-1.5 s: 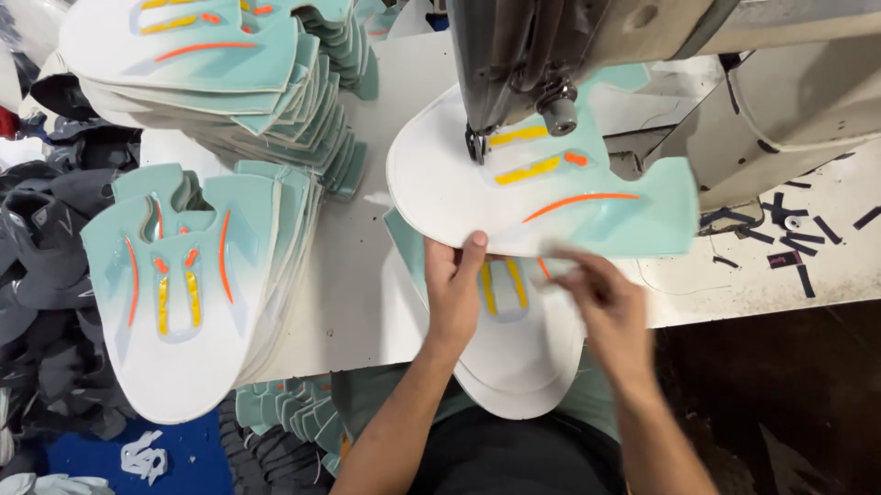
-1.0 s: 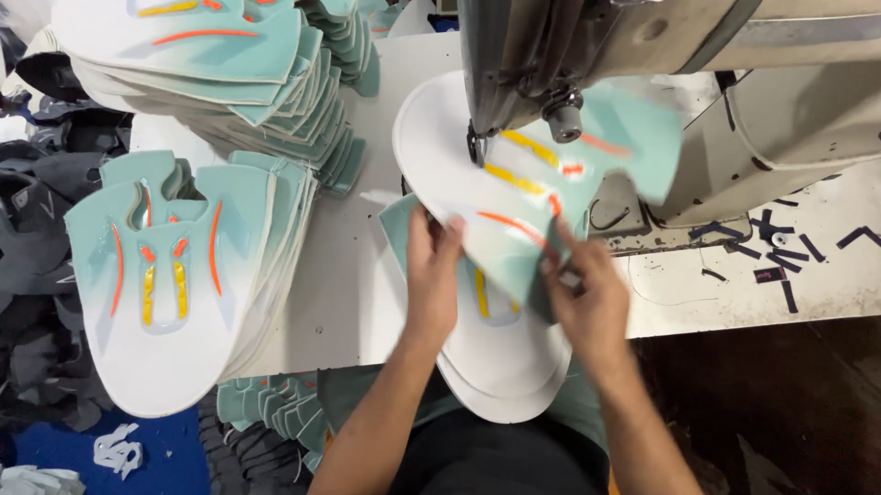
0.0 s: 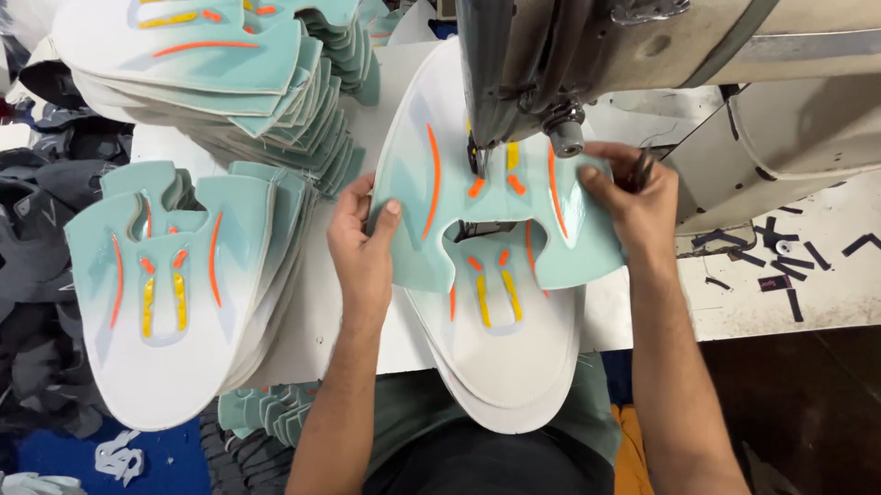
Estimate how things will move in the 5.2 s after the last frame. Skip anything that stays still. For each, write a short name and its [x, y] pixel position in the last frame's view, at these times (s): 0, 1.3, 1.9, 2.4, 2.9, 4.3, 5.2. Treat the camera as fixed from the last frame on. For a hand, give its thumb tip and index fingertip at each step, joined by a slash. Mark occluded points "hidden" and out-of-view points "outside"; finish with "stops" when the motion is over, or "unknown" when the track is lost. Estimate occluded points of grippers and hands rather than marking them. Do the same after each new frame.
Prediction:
mint and white shoe upper: [493, 158] [474, 149] stops
mint and white shoe upper: [497, 300] [497, 300] [497, 300] [497, 300] [497, 300] [497, 300] [498, 324]
metal thread snips: [640, 170] hidden hidden hidden hidden hidden [591, 333]
left hand: [397, 202]/[381, 175] [353, 441]/[347, 426] [485, 331]/[478, 305] [459, 278]/[453, 254] [497, 331]/[488, 305] [497, 376]/[501, 354] [455, 344]/[405, 306]
right hand: [583, 173]/[590, 151] [607, 436]/[616, 406] [595, 441]/[608, 418] unknown

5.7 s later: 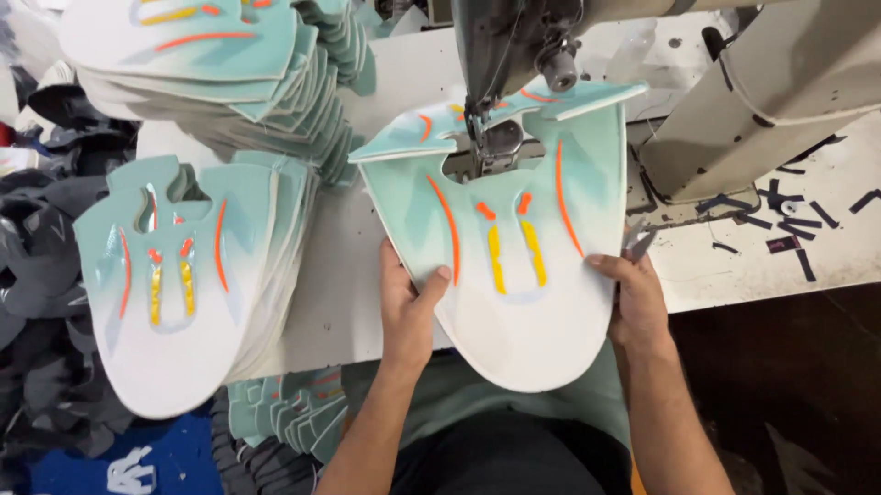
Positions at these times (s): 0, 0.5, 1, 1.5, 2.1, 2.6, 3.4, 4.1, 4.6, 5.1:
mint and white shoe upper: [461, 115] [461, 115] [461, 115] [428, 23] outside outside [172, 3] stops
mint and white shoe upper: [516, 258] [500, 208] [499, 176] [511, 180] [511, 180] [511, 180] [511, 180] [494, 180] [492, 142] [487, 123]
metal thread snips: [637, 245] [621, 193] [624, 143] hidden hidden hidden [636, 243] [610, 164] [606, 111] [594, 88]
left hand: [445, 271]/[418, 228] [431, 199]/[424, 174] [419, 173]/[403, 146] [408, 77]/[394, 38] outside [178, 22]/outside [401, 280]/[409, 272] [443, 219]/[443, 200] [443, 181]/[439, 161] [438, 152]/[436, 141]
right hand: [592, 259]/[597, 234] [573, 197]/[573, 182] [591, 155]/[587, 146] [505, 69]/[498, 26] [507, 56]/[490, 33] [643, 196]/[623, 204] [617, 234]/[602, 236] [557, 165]/[560, 138] [557, 125]/[562, 108] [556, 107]/[554, 84]

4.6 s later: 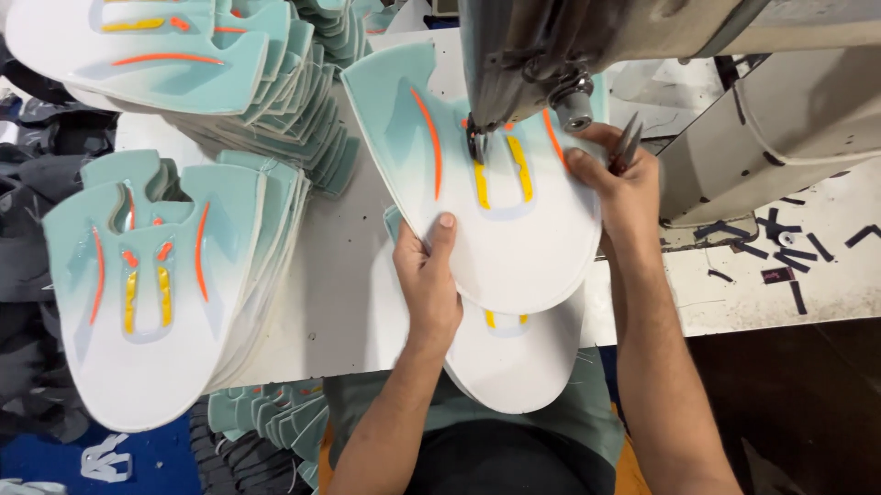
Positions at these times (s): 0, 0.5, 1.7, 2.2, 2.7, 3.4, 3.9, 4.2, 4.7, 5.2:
mint and white shoe upper: [501, 175] [496, 150] [537, 156] [528, 187] [499, 173] [488, 107] stops
mint and white shoe upper: [505, 327] [505, 327] [505, 327] [505, 327] [505, 327] [505, 327] [500, 279] [498, 273] [506, 225] [508, 201]
metal thread snips: [625, 146] [613, 119] [626, 239] [573, 366] [646, 212] [629, 259] [618, 291] [627, 282] [639, 228] hidden
left hand: [447, 218]/[442, 192] [442, 184]/[440, 168] [455, 208]/[468, 214] [437, 285]/[417, 252] [389, 232]/[373, 205] [412, 322]/[380, 294] [448, 323]/[429, 272] [432, 274]/[429, 241] [443, 228]/[436, 202] [404, 221]/[382, 189]
right hand: [571, 157]/[577, 138] [570, 136]/[569, 110] [598, 234]/[611, 191] [569, 354]/[552, 303] [584, 213]/[590, 184] [575, 316]/[592, 283] [574, 294]/[578, 268] [573, 286]/[584, 255] [582, 231]/[586, 207] [723, 163]/[666, 166]

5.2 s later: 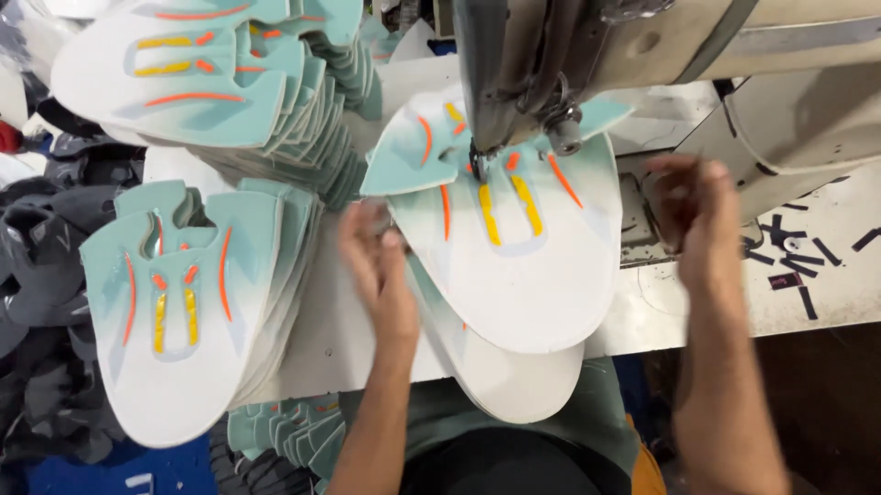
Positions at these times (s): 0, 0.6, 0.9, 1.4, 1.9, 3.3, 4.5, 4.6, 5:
mint and white shoe upper: [461, 121] [444, 124] [445, 90] [228, 43] [222, 83] stops
mint and white shoe upper: [508, 213] [508, 213] [508, 213] [508, 213] [489, 218] [504, 180] [483, 194] [482, 178] [420, 167]
metal thread snips: hidden hidden hidden [619, 135] [607, 189] hidden [633, 225] [632, 207] [653, 223]
left hand: [403, 232]/[383, 205] [422, 134]/[397, 96] [423, 97]/[408, 62] [259, 90]/[217, 48] [453, 285]/[439, 249] [437, 228]/[442, 210] [385, 255]/[372, 230] [384, 237]/[373, 215] [362, 234]/[360, 211]
right hand: [702, 161]/[651, 167] [543, 148]/[550, 136] [534, 142]/[525, 117] [565, 143]/[582, 113] [552, 197]/[555, 173] [596, 252]/[585, 237] [572, 226]/[587, 182] [572, 208]/[585, 171] [617, 221]/[612, 201]

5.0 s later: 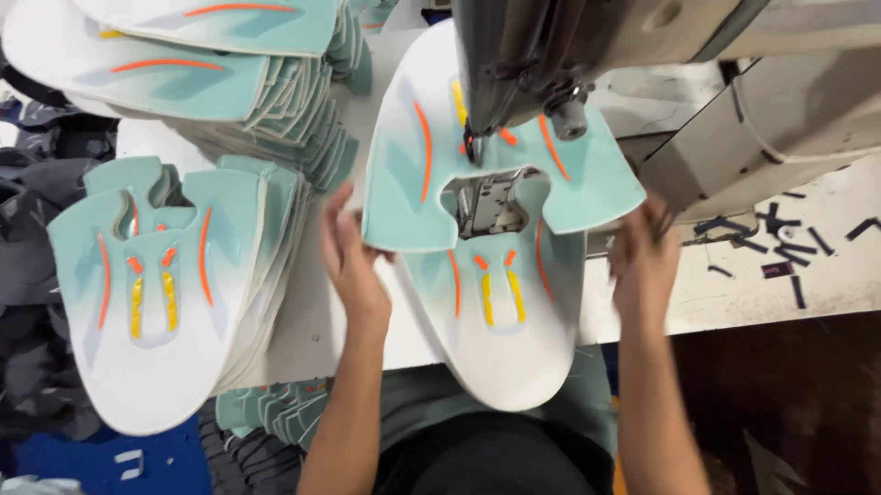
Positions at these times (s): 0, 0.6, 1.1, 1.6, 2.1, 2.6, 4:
mint and white shoe upper: [485, 124] [485, 124] [485, 124] [485, 124] [424, 72] [209, 18] [167, 14]
mint and white shoe upper: [501, 298] [500, 308] [502, 254] [494, 216] [513, 225] [513, 225] [498, 169]
metal thread snips: [662, 223] [588, 314] [628, 255] hidden hidden hidden [616, 133]
left hand: [360, 223]/[357, 199] [451, 333]/[416, 292] [438, 258]/[428, 227] [411, 231]/[398, 201] [404, 103]/[385, 79] outside [447, 225]/[443, 196]
right hand: [626, 219]/[621, 198] [562, 316]/[587, 284] [572, 255]/[580, 226] [603, 200]/[596, 190] [523, 86]/[500, 48] [643, 210]/[642, 206] [568, 150]/[575, 128]

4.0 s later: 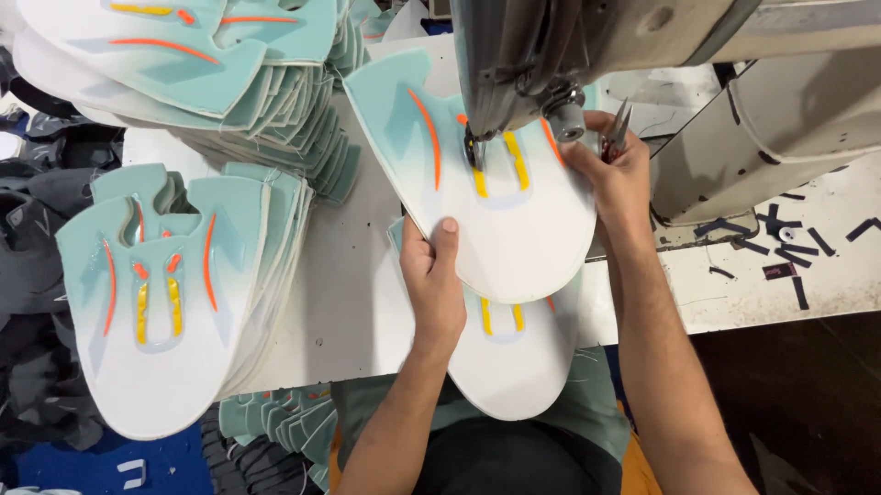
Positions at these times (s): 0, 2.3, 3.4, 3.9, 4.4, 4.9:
mint and white shoe upper: [498, 168] [513, 145] [492, 152] [508, 149] [520, 155] [525, 158]
metal thread snips: [615, 132] hidden [596, 148] hidden hidden hidden
left hand: [448, 223]/[443, 195] [511, 231]/[503, 210] [490, 235]/[499, 219] [439, 221]/[449, 221] [475, 231]/[478, 213] [454, 217]/[458, 199]

